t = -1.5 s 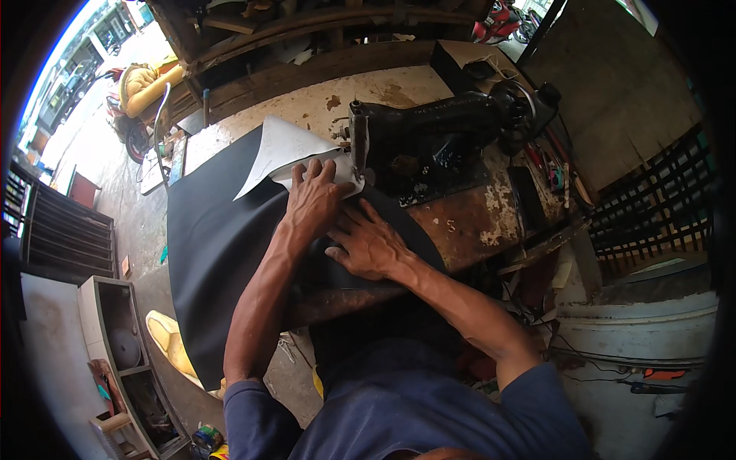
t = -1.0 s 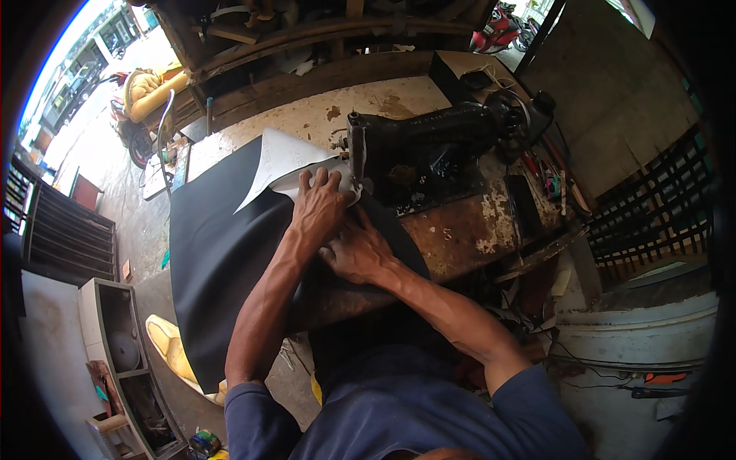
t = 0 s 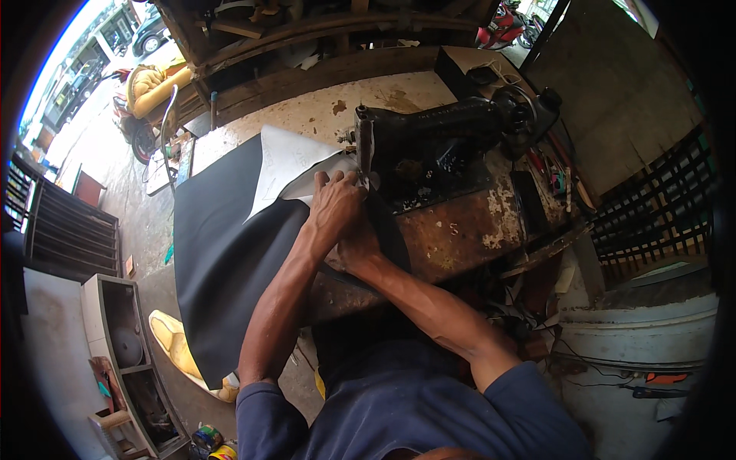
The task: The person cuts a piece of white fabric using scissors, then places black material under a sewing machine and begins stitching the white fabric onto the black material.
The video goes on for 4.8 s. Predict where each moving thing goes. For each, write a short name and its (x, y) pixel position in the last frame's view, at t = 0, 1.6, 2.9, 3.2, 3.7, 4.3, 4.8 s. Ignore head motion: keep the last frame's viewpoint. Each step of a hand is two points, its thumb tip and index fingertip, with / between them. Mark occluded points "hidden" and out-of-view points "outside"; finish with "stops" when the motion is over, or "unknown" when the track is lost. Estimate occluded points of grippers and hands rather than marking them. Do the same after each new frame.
left hand: (356, 203)/(362, 197) (354, 214)/(362, 201) (353, 218)/(364, 208) (356, 212)/(365, 204) (354, 208)/(364, 200) (358, 219)/(372, 207) (352, 223)/(364, 203)
right hand: (324, 232)/(326, 200) (294, 252)/(299, 228) (296, 265)/(295, 236) (298, 259)/(296, 232) (303, 271)/(301, 252) (302, 271)/(301, 252) (309, 277)/(310, 273)

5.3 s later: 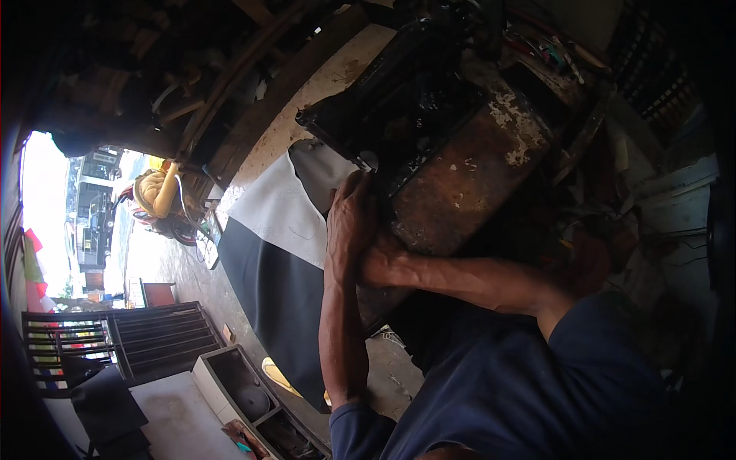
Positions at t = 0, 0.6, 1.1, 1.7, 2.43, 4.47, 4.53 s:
black and white vinyl fabric piece: (289, 242) (288, 245) (293, 243) (279, 245) (267, 227) (270, 290) (278, 283)
long knife with wooden handle: hidden hidden hidden hidden hidden (677, 198) (687, 210)
left hand: (369, 199)/(368, 174) (367, 197)/(367, 178) (372, 195)/(369, 173) (357, 195)/(349, 170) (318, 196)/(315, 175) (337, 265)/(330, 262) (342, 261)/(335, 258)
right hand: (342, 263)/(332, 240) (377, 156)/(373, 164) (355, 133)/(336, 116) (363, 122)/(366, 119) (549, 78)/(553, 88) (658, 223)/(662, 229) (663, 236)/(665, 238)

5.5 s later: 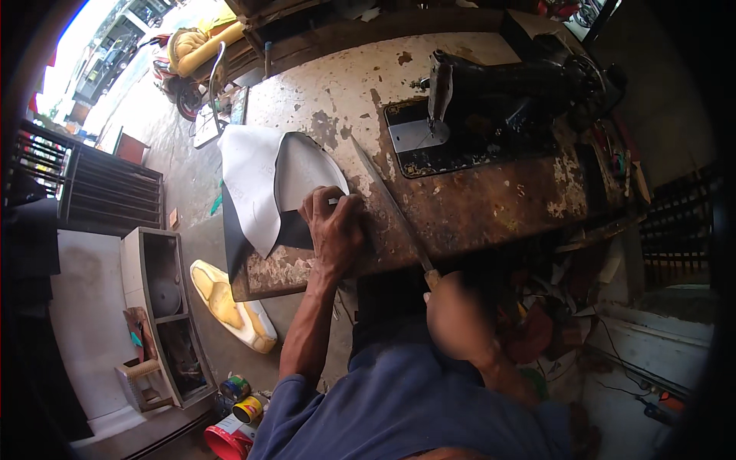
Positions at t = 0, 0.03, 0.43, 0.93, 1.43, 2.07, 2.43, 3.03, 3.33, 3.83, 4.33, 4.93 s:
black and white vinyl fabric piece: (274, 201) (274, 202) (271, 214) (279, 224) (281, 225) (279, 222) (275, 223) (279, 219) (272, 216) (317, 233) (320, 202) (333, 164)
long knife with wooden handle: (405, 228) (406, 232) (439, 256) (663, 232) (651, 199) (627, 167) (627, 178) (632, 191) stops
left hand: (355, 210)/(356, 201) (356, 211)/(356, 202) (363, 226)/(360, 219) (337, 237)/(337, 223) (275, 207)/(268, 206) (266, 204)/(270, 207) (272, 211)/(270, 209) (325, 201)/(327, 183) (319, 210)/(323, 188) (286, 271)/(263, 262) (339, 208)/(311, 186) (370, 146)/(368, 137)
right hand: (427, 301)/(442, 288) (427, 301)/(442, 288) (474, 333)/(483, 310) (629, 265)/(630, 258) (625, 231)/(640, 232) (617, 191)/(629, 188) (623, 194)/(637, 197) (364, 232)/(345, 215) (346, 207)/(337, 207) (407, 211)/(396, 209) (425, 190)/(409, 179) (436, 186)/(428, 177)

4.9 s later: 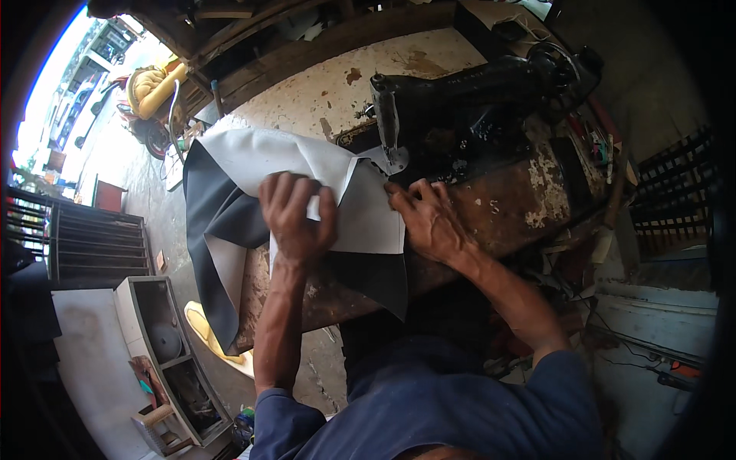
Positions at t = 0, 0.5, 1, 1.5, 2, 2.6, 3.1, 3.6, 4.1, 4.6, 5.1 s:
black and white vinyl fabric piece: (293, 213) (297, 208) (296, 194) (295, 186) (291, 187) (294, 180) (286, 181) stops
left hand: (328, 189)/(325, 179) (377, 196)/(384, 169) (371, 201)/(386, 172) (370, 196)/(388, 176) (369, 195)/(390, 175) (376, 189)/(397, 173) (374, 192)/(396, 172) (372, 194)/(396, 176) stops
right hand: (406, 216)/(396, 207) (406, 209)/(399, 198) (404, 209)/(396, 191) (416, 186)/(411, 172) (432, 174)/(432, 171) (412, 116)/(403, 97) (387, 109)/(379, 101) (413, 140)/(405, 137) (547, 27)/(555, 33) (565, 43)/(568, 59) (582, 68)/(577, 75)

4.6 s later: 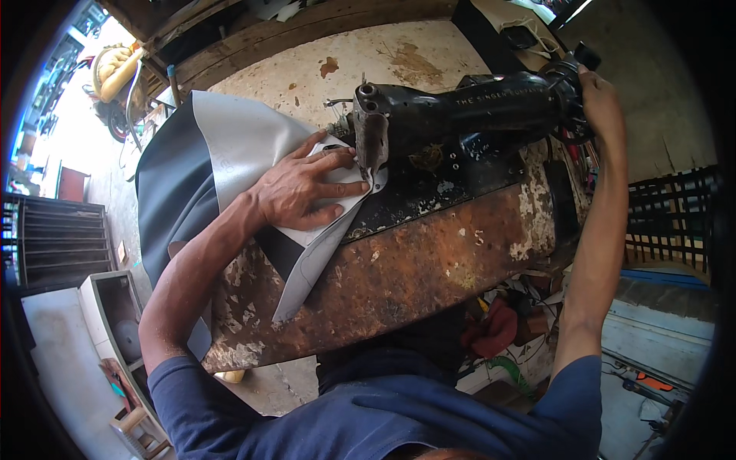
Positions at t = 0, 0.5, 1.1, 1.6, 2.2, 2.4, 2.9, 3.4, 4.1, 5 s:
black and white vinyl fabric piece: (241, 190) (240, 194) (242, 208) (242, 226) (245, 225) (241, 216) (238, 217) (238, 222) stops
left hand: (334, 207)/(366, 191) (336, 208)/(370, 189) (354, 221)/(372, 193) (365, 232)/(371, 191) (368, 223)/(372, 186) (357, 217)/(363, 182) (363, 227)/(368, 197) (368, 220)/(372, 187) (371, 216)/(374, 185) (374, 223)/(372, 192)
right hand: (581, 65)/(578, 79) (595, 95)/(584, 98) (595, 126)/(598, 123) (378, 255)/(366, 240) (387, 257)/(373, 238) (384, 258)/(366, 242) (387, 263)/(369, 246) (389, 248)/(376, 234) (394, 235)/(387, 225) (393, 233)/(390, 225)

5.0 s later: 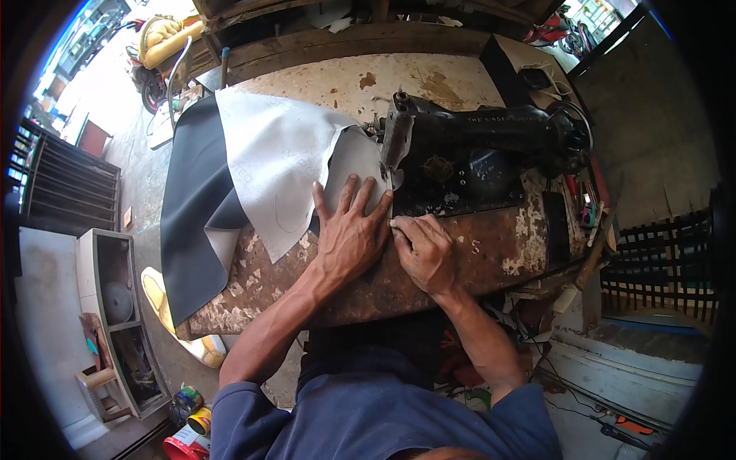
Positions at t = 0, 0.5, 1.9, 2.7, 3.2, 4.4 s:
black and white vinyl fabric piece: (260, 193) (261, 195) (264, 189) (257, 182) hidden (237, 232)
sewing machine handwheel: (569, 136) (569, 136) (569, 136) (569, 136) (577, 134) (553, 128)
left hand: (385, 221)/(387, 194) (383, 227)/(388, 196) (383, 217)/(369, 179) (380, 190)/(371, 156) unknown
right hand: (400, 231)/(399, 222) (399, 228)/(398, 221) (405, 225)/(404, 217) (438, 134)/(420, 124) (583, 98)/(586, 107) (595, 246)/(607, 248)

